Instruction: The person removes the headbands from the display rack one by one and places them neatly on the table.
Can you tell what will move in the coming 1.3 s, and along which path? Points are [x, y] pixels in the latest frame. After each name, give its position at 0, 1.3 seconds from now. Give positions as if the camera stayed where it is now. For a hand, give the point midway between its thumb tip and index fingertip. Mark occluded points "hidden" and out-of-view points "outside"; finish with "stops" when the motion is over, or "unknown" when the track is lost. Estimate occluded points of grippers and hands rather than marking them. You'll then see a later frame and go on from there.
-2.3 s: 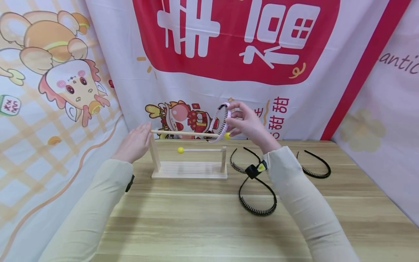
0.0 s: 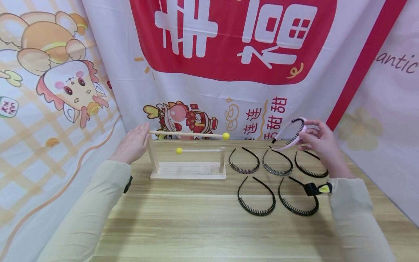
pink toothed headband: [291, 135] [332, 167]
right hand: [296, 128] [338, 161]

